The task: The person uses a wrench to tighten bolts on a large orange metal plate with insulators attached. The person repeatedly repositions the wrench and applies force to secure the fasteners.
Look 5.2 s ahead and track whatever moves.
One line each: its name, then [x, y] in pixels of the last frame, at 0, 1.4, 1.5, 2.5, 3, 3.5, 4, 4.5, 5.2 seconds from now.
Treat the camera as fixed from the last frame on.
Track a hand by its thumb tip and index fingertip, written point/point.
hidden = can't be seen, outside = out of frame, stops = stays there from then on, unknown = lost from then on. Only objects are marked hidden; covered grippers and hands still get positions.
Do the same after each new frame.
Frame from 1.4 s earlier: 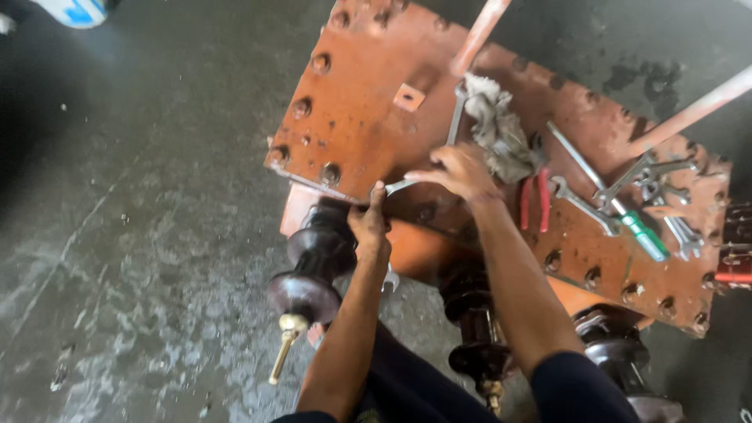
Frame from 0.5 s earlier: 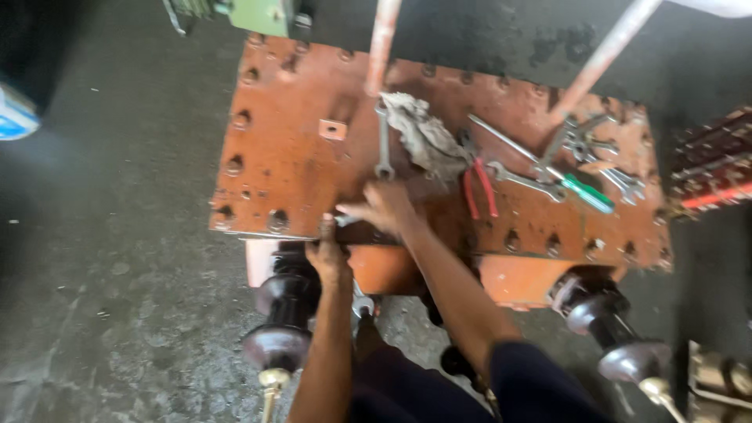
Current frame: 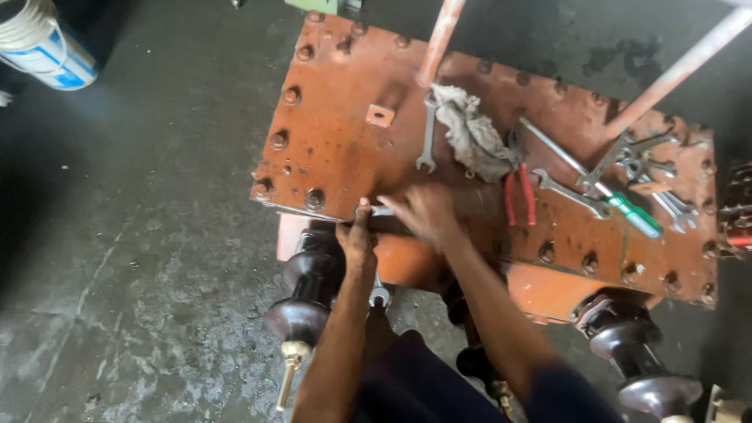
long steel ring wrench: [405, 211] [427, 228] [432, 206] [422, 214] [432, 215] [426, 188] [420, 186] [423, 209] [436, 212]
left hand: [365, 199]/[361, 203] [371, 193]/[360, 189] [373, 200]/[364, 200] [367, 181]/[361, 177] [366, 189]/[365, 190] [368, 204]/[369, 214] [364, 198]/[365, 202] [366, 172]/[373, 174] [371, 218]/[358, 221]
right hand: [379, 204]/[407, 210] [448, 232]/[469, 210] [454, 197]/[470, 182] [435, 205]/[456, 207] [454, 227]/[483, 229] [443, 185]/[475, 170] [436, 181]/[475, 170] [439, 212]/[475, 216] [460, 209]/[497, 205]

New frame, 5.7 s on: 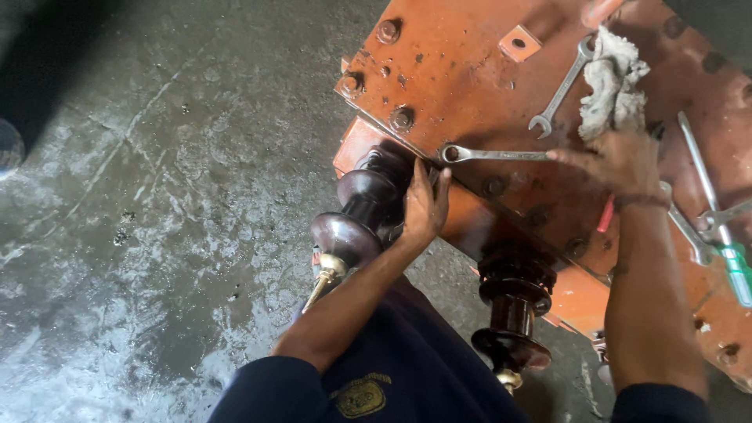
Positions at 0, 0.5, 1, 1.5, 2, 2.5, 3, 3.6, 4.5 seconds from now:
long steel ring wrench: [519, 155] [519, 149] [519, 120] [515, 132] [510, 143] [529, 193] [531, 225] [519, 240] [525, 159]
steel open-ended wrench: [432, 181] hidden hidden hidden [420, 168] [432, 182] [444, 196] [447, 191] hidden
left hand: [447, 162]/[424, 151] [451, 146]/[419, 150] [458, 119]/[427, 105] [446, 142]/[434, 115] [424, 166]/[393, 139] [431, 183]/[407, 147] [446, 184]/[458, 183] [448, 170]/[456, 179] [451, 144]/[449, 154]
right hand: [552, 160]/[598, 169] [546, 153]/[595, 159] [544, 130]/[571, 128] unknown

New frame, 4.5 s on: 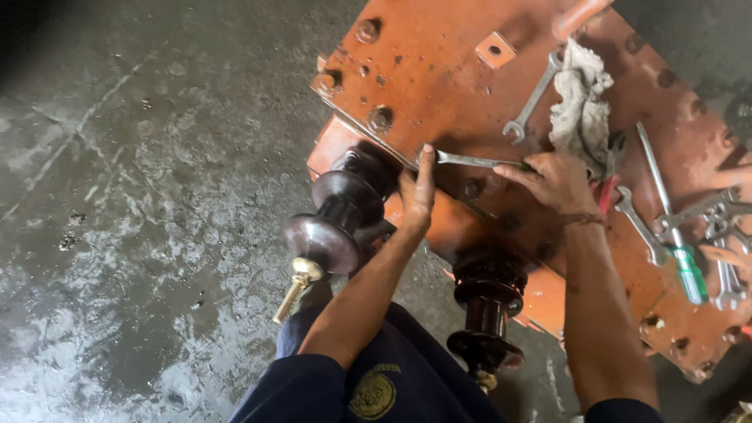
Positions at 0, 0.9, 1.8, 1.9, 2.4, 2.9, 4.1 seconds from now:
long steel ring wrench: [499, 165] [492, 150] [501, 139] [501, 151] [503, 188] [520, 181] [509, 192]
steel open-ended wrench: hidden hidden [429, 188] [428, 193] [443, 211] [448, 224] [444, 224]
left hand: [428, 148]/[426, 158] [432, 120]/[439, 130] [446, 150]/[428, 180] [441, 144]/[428, 179] [450, 192]/[459, 200] [451, 192]/[461, 200] [443, 206]/[448, 199]
right hand: [497, 170]/[531, 174] [504, 167]/[552, 155] [527, 165]/[578, 177] [527, 167]/[581, 177] [479, 176]/[509, 197] [505, 186]/[535, 175] [500, 191]/[532, 193]

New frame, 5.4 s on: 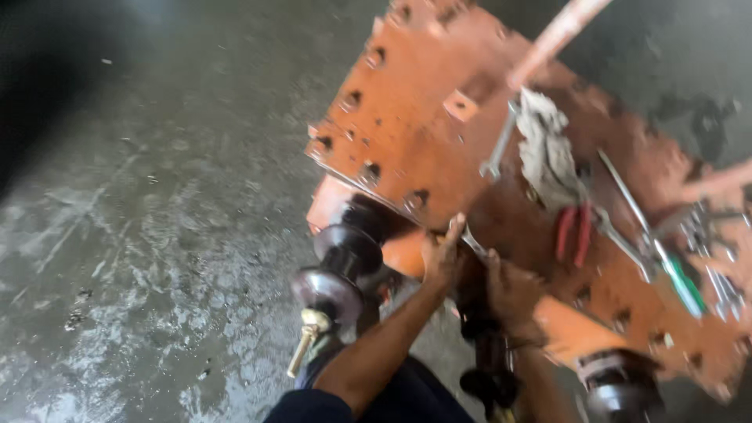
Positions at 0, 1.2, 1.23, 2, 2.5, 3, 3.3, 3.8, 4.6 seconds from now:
long steel ring wrench: [484, 254] [508, 230] [510, 237] [488, 244] [487, 174] [486, 248] [494, 181] [483, 174] [480, 177]
left hand: [459, 218]/[450, 212] [458, 202]/[450, 223] [458, 201]/[449, 220] [432, 196]/[429, 209] [436, 198]/[432, 218] [430, 186]/[425, 191] [439, 199]/[431, 216] [443, 186]/[423, 176] [433, 195]/[419, 211]
right hand: [484, 258]/[490, 252] [554, 248]/[572, 255] [553, 252]/[571, 257] [519, 258]/[528, 269] [499, 138]/[522, 139] [523, 259]/[530, 273] [525, 148]/[555, 158] [525, 166]/[546, 161] [512, 146]/[536, 148]

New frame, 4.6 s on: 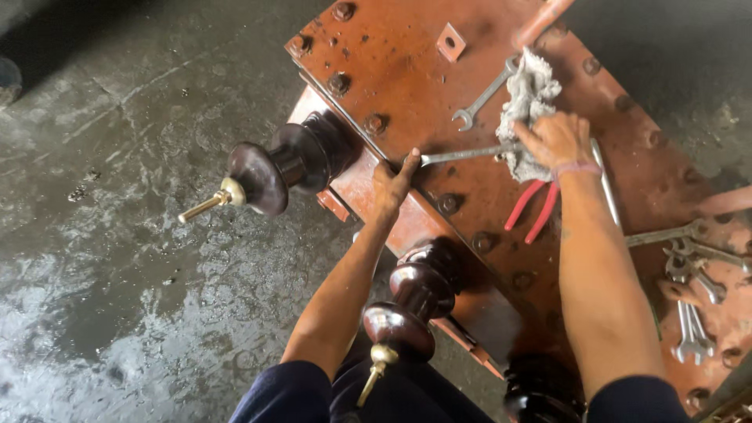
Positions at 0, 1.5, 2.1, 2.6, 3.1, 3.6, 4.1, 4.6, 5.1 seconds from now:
long steel ring wrench: [474, 153] [484, 154] [480, 145] [477, 138] [462, 189] [519, 202] [531, 242] [513, 204] [505, 225]
steel open-ended wrench: hidden hidden hidden [405, 235] [422, 245] [430, 253] [404, 254] [408, 235] hidden
left hand: [418, 152]/[404, 171] [416, 154]/[403, 160] [414, 137]/[412, 138] [419, 204]/[419, 201] [436, 209]/[440, 211] [438, 207]/[444, 213] [425, 220]/[434, 220] [433, 217]/[442, 214] [459, 202]/[451, 218]
right hand: [512, 124]/[540, 137] [506, 171]/[547, 158] unknown

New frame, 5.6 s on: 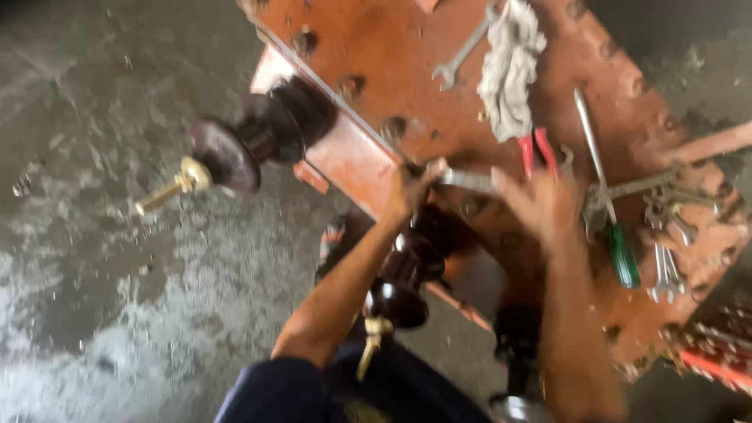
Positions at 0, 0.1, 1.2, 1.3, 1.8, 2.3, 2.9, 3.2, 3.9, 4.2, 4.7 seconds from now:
long steel ring wrench: [488, 184] [488, 161] [465, 215] [478, 187] [477, 188] [485, 173] [500, 190] [502, 174] [469, 208] [495, 160] [494, 142]
left hand: [443, 159]/[437, 170] [441, 158]/[429, 173] [437, 155]/[426, 175] [437, 157]/[427, 173] [433, 159]/[418, 180] [433, 147]/[420, 164] [438, 154]/[422, 176] [440, 153]/[428, 171] [437, 139]/[428, 153] [435, 156]/[416, 182] [444, 131]/[428, 142]
right hand: [485, 180]/[515, 202] [491, 153]/[523, 156] [480, 197]/[497, 222] [479, 186]/[503, 203] [473, 199]/[502, 211] [499, 191]/[537, 198] [497, 214]/[536, 217] [512, 195]/[549, 196] [478, 236]/[525, 230] [520, 174]/[559, 176] [508, 165]/[550, 158]

